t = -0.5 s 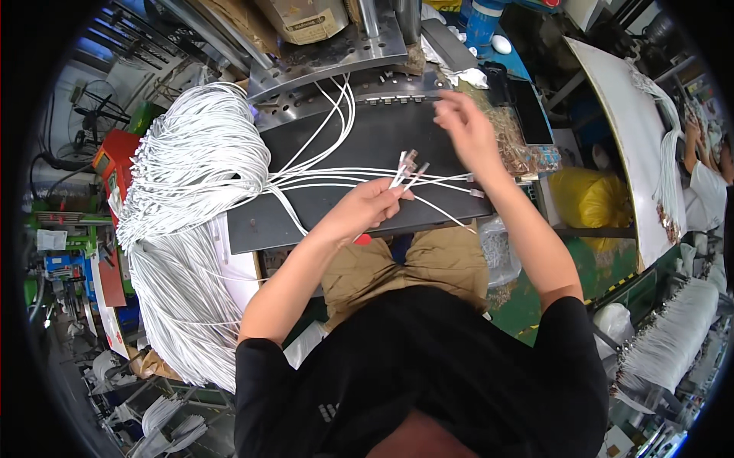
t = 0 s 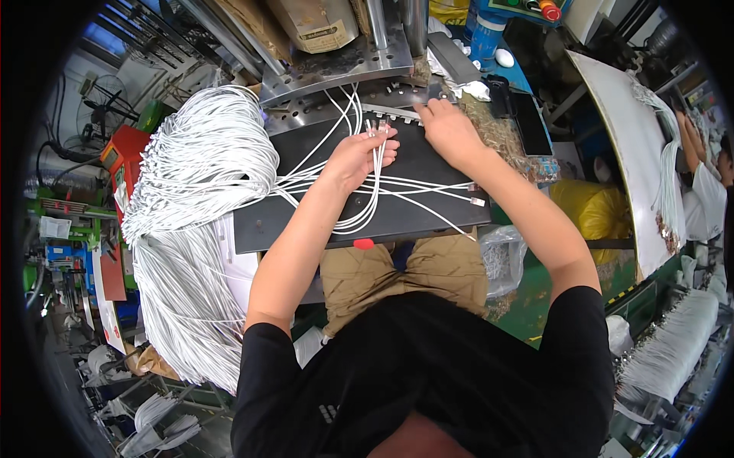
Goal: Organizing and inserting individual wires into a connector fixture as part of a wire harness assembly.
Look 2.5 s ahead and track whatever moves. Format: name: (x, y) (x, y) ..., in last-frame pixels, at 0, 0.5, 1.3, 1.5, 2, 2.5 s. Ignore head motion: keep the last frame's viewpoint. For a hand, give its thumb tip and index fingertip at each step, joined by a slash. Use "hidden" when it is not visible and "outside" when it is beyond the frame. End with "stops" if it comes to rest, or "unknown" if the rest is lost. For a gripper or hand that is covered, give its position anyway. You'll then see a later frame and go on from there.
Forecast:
metal connector fixture bar: (393, 112) (399, 125) (407, 119) (402, 128) (402, 130) (402, 134)
left hand: (385, 129)/(393, 134) (408, 152)/(407, 156) (396, 140)/(399, 147) (399, 143)/(402, 154) (401, 143)/(404, 155) (384, 154)/(382, 165)
right hand: (421, 121)/(418, 103) (418, 129)/(408, 127) (417, 136)/(420, 129) (414, 146)/(416, 137) stops

